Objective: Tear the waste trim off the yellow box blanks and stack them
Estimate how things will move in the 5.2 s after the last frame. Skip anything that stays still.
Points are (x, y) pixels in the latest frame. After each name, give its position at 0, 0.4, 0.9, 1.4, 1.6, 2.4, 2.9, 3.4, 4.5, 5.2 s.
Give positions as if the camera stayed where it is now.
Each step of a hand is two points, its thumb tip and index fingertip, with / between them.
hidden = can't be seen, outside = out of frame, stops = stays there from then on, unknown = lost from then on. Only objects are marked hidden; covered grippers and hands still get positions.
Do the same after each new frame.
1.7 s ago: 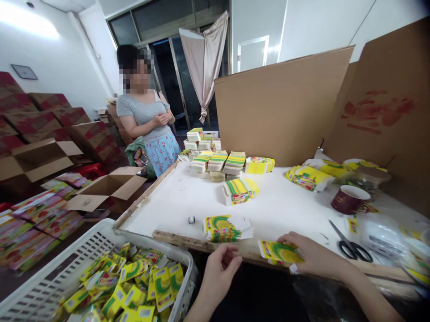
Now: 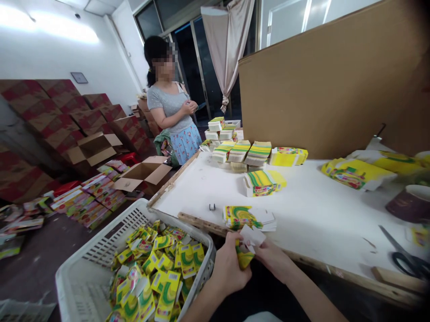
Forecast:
yellow-green paper box: (247, 249) (245, 240) (240, 240) (215, 245) hidden hidden hidden hidden hidden hidden
yellow-green paper box: hidden hidden hidden (241, 214) (240, 214) (224, 228) (238, 233) (244, 244) (240, 240) hidden
left hand: (245, 267)/(243, 240) (244, 257)/(238, 231) (241, 256)/(233, 229) (210, 257)/(206, 235) (191, 254)/(179, 233) (214, 214)/(224, 214) (232, 242)/(224, 209) (245, 260)/(238, 224) (243, 255)/(237, 231) (242, 241)/(240, 232)
right hand: (246, 245)/(238, 232) (253, 244)/(247, 223) (253, 247)/(244, 239) (244, 239)/(242, 215) (258, 221)/(250, 209) (238, 244)/(233, 229) (260, 234)/(248, 232) (242, 241)/(232, 228) (248, 248)/(238, 235) (260, 224)/(256, 222)

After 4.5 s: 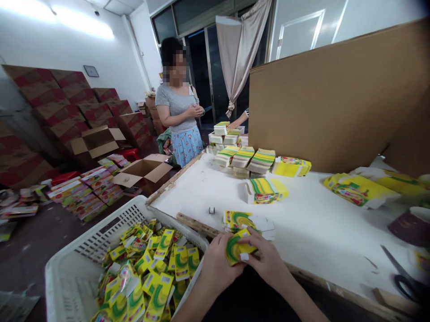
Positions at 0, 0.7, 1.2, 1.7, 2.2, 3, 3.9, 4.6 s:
yellow-green paper box: (241, 219) (241, 224) (230, 235) (242, 252) (233, 243) (232, 242) (230, 241) (233, 239)
left hand: (242, 262)/(237, 237) (241, 248)/(239, 239) (224, 225)/(230, 222) (245, 252)/(250, 237) (227, 238)/(233, 232) (223, 240)/(233, 232) (223, 239)/(232, 230) (227, 237)/(232, 229)
right hand: (247, 256)/(238, 241) (260, 232)/(257, 229) (242, 252)/(247, 245) (244, 258)/(251, 250) (246, 260)/(248, 237) (250, 251)/(251, 237) (249, 246)/(251, 233) (250, 256)/(250, 245)

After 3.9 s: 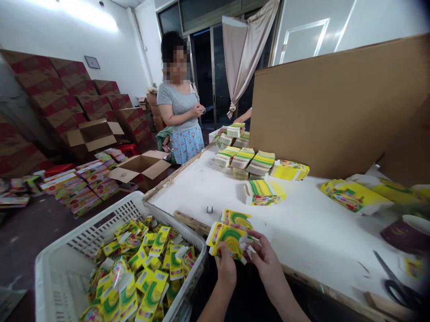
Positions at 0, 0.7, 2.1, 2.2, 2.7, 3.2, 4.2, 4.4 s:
yellow-green paper box: (228, 241) (232, 239) (244, 235) (240, 242) (250, 250) (243, 244) hidden hidden
left hand: (222, 238)/(230, 230) (226, 236)/(230, 229) (249, 245)/(239, 208) (255, 259)/(251, 223) (251, 267)/(255, 237) (246, 256)/(241, 226) (196, 256)/(190, 231) (212, 264)/(210, 248)
right hand: (247, 246)/(249, 233) (248, 256)/(248, 245) (261, 245)/(249, 239) (259, 248)/(248, 240) (252, 242)/(241, 232) (248, 252)/(240, 230) (255, 233)/(247, 219) (254, 233)/(246, 221)

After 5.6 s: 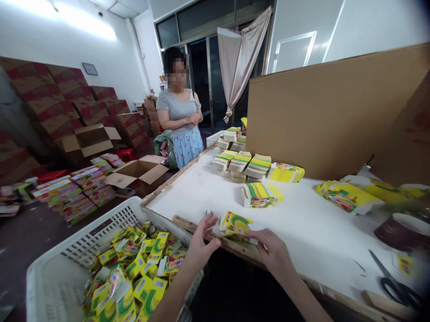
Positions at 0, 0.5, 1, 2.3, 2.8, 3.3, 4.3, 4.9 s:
yellow-green paper box: (235, 233) (235, 239) (243, 255) (191, 237) hidden hidden hidden hidden
yellow-green paper box: hidden hidden (237, 222) (238, 224) (228, 234) (235, 238) (247, 253) (242, 250)
left hand: (225, 241)/(217, 217) (239, 261)/(229, 232) (239, 271)/(240, 248) (197, 249)/(189, 226) (231, 229)/(233, 223) (230, 231)/(231, 231) (241, 264)/(246, 236) (242, 264)/(237, 236)
right hand: (254, 241)/(242, 235) (258, 239)/(259, 226) (241, 250)/(235, 236) (255, 238)/(248, 223) (244, 251)/(245, 240) (243, 243)/(244, 241) (249, 241)/(248, 222) (250, 251)/(241, 235)

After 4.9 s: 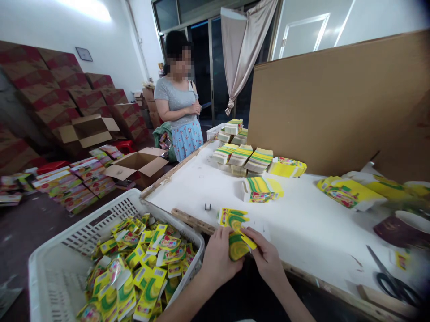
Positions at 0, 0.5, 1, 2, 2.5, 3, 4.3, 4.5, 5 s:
small dark U-shaped clip: (207, 207) (207, 207) (207, 207) (211, 203) (296, 236) hidden hidden hidden hidden
left hand: (240, 258)/(235, 231) (236, 259)/(236, 232) (232, 252)/(232, 226) (211, 204)/(213, 205) (278, 253)/(286, 227) (248, 268)/(253, 259) (242, 241)/(240, 208) (238, 235)/(239, 210) (241, 236)/(243, 215)
right hand: (248, 246)/(239, 230) (247, 255)/(235, 243) (241, 251)/(232, 236) (271, 247)/(261, 237) (295, 237)/(288, 224) (390, 263)/(379, 257) (254, 237)/(245, 226) (254, 234)/(246, 225) (259, 229)/(251, 224)

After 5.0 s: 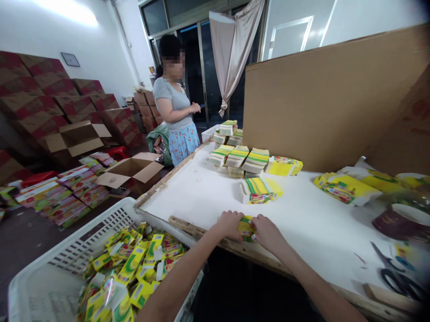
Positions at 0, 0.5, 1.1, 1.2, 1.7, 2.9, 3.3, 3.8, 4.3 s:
yellow-green paper box: hidden (245, 225) (225, 239) (222, 246) (234, 241) (246, 253) (241, 243) (206, 232) hidden
left hand: (243, 242)/(244, 218) (247, 237)/(234, 202) (219, 227)/(225, 226) (212, 230)/(221, 233) (225, 233)/(226, 229) unknown
right hand: (261, 233)/(253, 228) (262, 239)/(258, 231) (243, 261)/(242, 254) (239, 266)/(238, 256) (251, 243)/(244, 242) (250, 256)/(241, 232) (256, 251)/(245, 236) (250, 239)/(249, 216) (259, 241)/(251, 224)

